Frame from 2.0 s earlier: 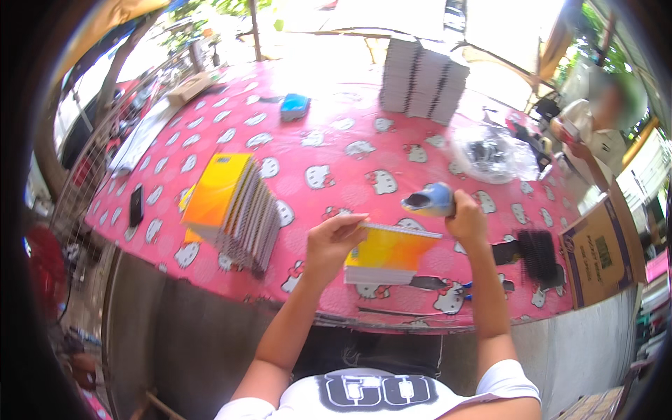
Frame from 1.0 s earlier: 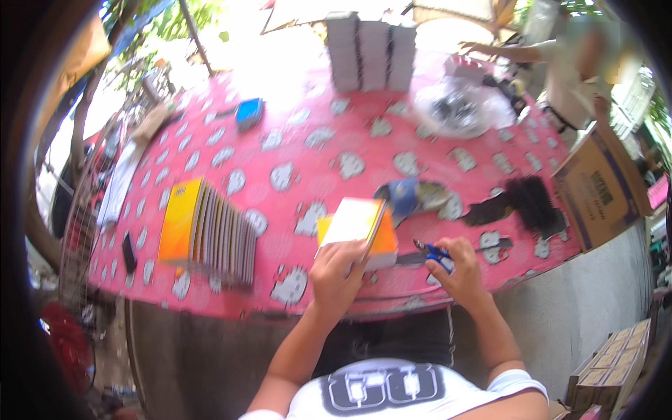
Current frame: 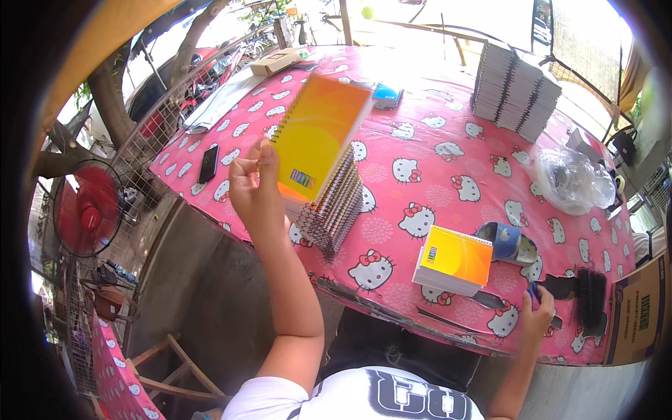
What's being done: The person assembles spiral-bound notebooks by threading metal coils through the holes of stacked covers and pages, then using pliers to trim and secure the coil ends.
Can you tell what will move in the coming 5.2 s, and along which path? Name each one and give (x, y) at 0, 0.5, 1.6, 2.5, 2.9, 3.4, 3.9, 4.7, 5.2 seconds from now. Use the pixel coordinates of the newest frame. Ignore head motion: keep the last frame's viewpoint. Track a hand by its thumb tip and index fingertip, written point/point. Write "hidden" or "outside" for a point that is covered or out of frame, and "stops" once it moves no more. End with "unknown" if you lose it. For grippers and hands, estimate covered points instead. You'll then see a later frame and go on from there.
yellow-orange notebook: (318, 136) (306, 165) stops
yellow-orange notebook: (456, 256) (456, 256) (470, 244) (460, 246) (452, 249) (430, 249) (422, 242) (427, 246) (427, 247)
black spiral coil: hidden hidden hidden hidden hidden hidden (581, 286) (511, 257) (502, 264)
left hand: (267, 147)/(257, 169) (268, 169)/(265, 163) (407, 253)/(401, 230) (442, 238)/(441, 209) (436, 255)/(444, 226) (462, 251)/(461, 245) (458, 249)/(459, 245) (473, 258)/(467, 251) (471, 257)/(470, 247)
right hand: (525, 298)/(537, 288) (441, 273)/(446, 251) (435, 272)/(423, 256) (462, 275)/(478, 244) (463, 263)/(481, 250) (519, 261)/(531, 251) (577, 280)/(580, 281) (497, 245)/(500, 242) (485, 264)/(487, 252)

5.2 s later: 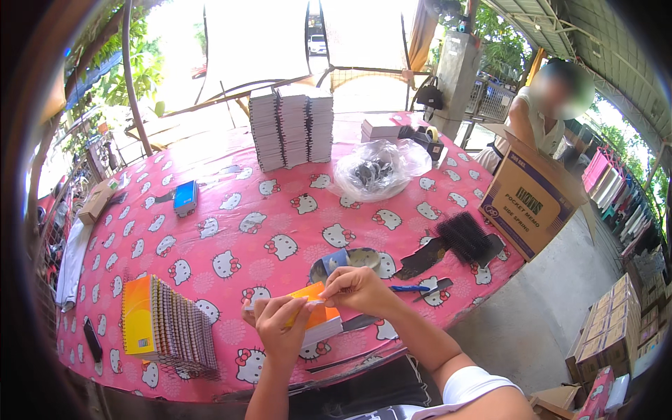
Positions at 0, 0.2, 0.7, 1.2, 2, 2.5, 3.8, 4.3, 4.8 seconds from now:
blue slide sandal: (344, 262) (344, 262) (344, 262) (346, 266) (349, 252) (304, 257) (343, 254) stops
blue-handled pliers: (407, 290) (407, 290) (407, 290) (407, 290) (407, 290) (407, 290) (350, 340) (341, 346) (401, 288)
yellow-orange notebook: (289, 310) (288, 304) (296, 309) (293, 306) (297, 305) (297, 306) (298, 305) (301, 310) (273, 302)
black spiral coil: (341, 293) (335, 293) (339, 298) (338, 294) (322, 288) (304, 290) (315, 301) (319, 309) (280, 300)
left hand: (310, 307)/(302, 300) (312, 301)/(304, 295) (312, 307)/(301, 297) (306, 303)/(301, 297) (289, 299)/(272, 282) (275, 299)/(264, 284) (318, 331)/(312, 324) (311, 338)/(312, 332) (287, 320)/(280, 313)
right hand: (327, 303)/(320, 294) (328, 298)/(322, 291) (332, 303)/(333, 291) (369, 268)/(363, 253) (336, 269)/(332, 254) (318, 261)/(312, 247) (354, 351)/(349, 330) (348, 351)/(339, 344) (372, 292)/(368, 272)

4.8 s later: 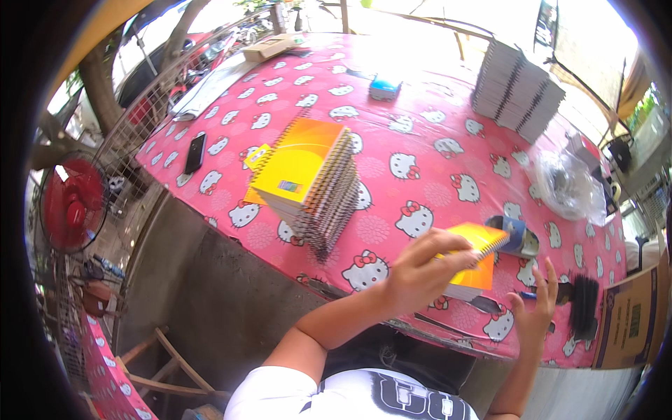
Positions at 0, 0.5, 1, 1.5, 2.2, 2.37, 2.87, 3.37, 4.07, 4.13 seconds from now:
yellow-orange notebook: (472, 241) (306, 154) stops
black spiral coil: (491, 247) (334, 163) (326, 159) hidden hidden hidden hidden hidden hidden hidden
clear plastic bag of black coils: (569, 186) (569, 186) (569, 186) (573, 191) (552, 183) (562, 193) (557, 191) (552, 189) (565, 187) (565, 187)
left hand: (465, 265)/(472, 256) (252, 162)/(258, 149) (163, 280)/(148, 224) (583, 180)/(558, 176) (503, 165)/(493, 156) (534, 166)/(519, 148) (528, 167)/(523, 160) (538, 168)/(543, 163) (550, 141)/(552, 137) (551, 142)/(553, 134)
right hand: (518, 290)/(532, 272) (340, 125)/(353, 106) (486, 157)/(500, 137) (577, 205)/(587, 194) (584, 210)/(576, 212) (594, 228)/(591, 232) (571, 217)/(584, 207) (575, 201)/(575, 190) (572, 220)/(575, 208) (557, 231)/(561, 218)

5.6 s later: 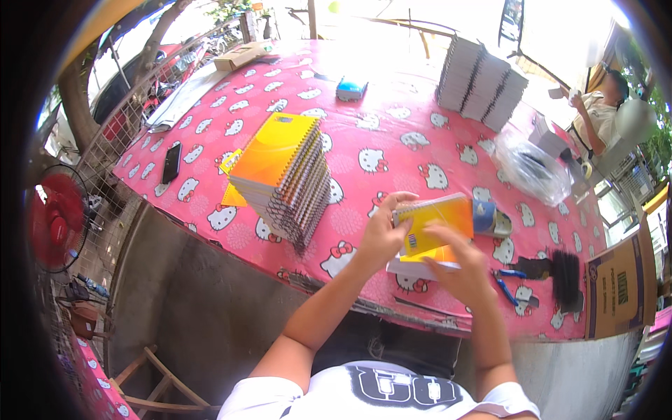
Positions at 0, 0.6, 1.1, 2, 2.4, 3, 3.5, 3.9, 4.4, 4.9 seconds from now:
blue slide sandal: (487, 219) (487, 219) (487, 219) (487, 219) (487, 219) (487, 219) (500, 204) (485, 215) (463, 194) (485, 228)
yellow-orange notebook: (435, 224) (435, 238) (427, 237) (437, 234) (436, 237) (435, 237) (445, 235) (448, 236) (438, 238) (439, 210)
black spiral coil: hidden hidden (567, 270) (493, 246) (475, 243) (467, 244) (487, 256) (481, 248) (457, 228) (472, 215)
left hand: (415, 218)/(414, 198) (443, 237)/(450, 209) (450, 244)/(450, 231) (459, 241)/(452, 226) (451, 243)/(450, 226) (448, 243)/(449, 236) (460, 244)/(458, 230) (462, 235)/(459, 217) (415, 222)/(415, 202) (451, 262)/(454, 251)
right hand: (441, 251)/(445, 228) (440, 248)/(453, 235) (557, 268)/(561, 266) (478, 248)/(485, 240) (469, 247)/(475, 240) (465, 242)/(467, 236) (504, 224)/(508, 216) (495, 230)/(498, 217) (483, 207)/(485, 194) (498, 293)/(513, 266)

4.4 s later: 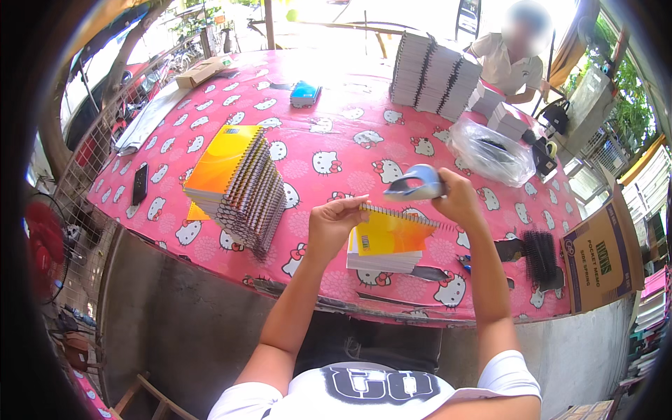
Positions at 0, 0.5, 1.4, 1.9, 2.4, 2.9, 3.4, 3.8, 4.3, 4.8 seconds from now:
blue slide sandal: (416, 185) (442, 215) stops
blue-handled pliers: (465, 264) (472, 262) (412, 275) (453, 274) (479, 272) stops
yellow-orange notebook: (394, 231) (388, 202) (398, 224) (230, 156) (223, 156) stops
yellow-orange notebook: (388, 250) (388, 250) (388, 250) (388, 250) (399, 233) (394, 227) (390, 228) (395, 219) (408, 230) (379, 234)
black spiral coil: (410, 218) (418, 203) (414, 222) (213, 147) hidden hidden hidden hidden hidden hidden
left hand: (366, 218)/(364, 198) (402, 251)/(403, 240) (390, 239)/(390, 233) (190, 166)/(190, 169) (173, 181)/(157, 170) (314, 263)/(312, 236) (350, 254)/(351, 245) (332, 240)/(328, 225) (375, 230)/(385, 208) (383, 239)/(376, 206)
right hand: (437, 195)/(438, 182) (467, 279)/(479, 250) (421, 279)/(410, 267) (456, 271)/(469, 250) (373, 256)/(359, 243) (367, 252)/(357, 242) (367, 248)/(357, 241) (399, 223)/(392, 202) (422, 242)/(434, 222) (394, 241)/(404, 234)

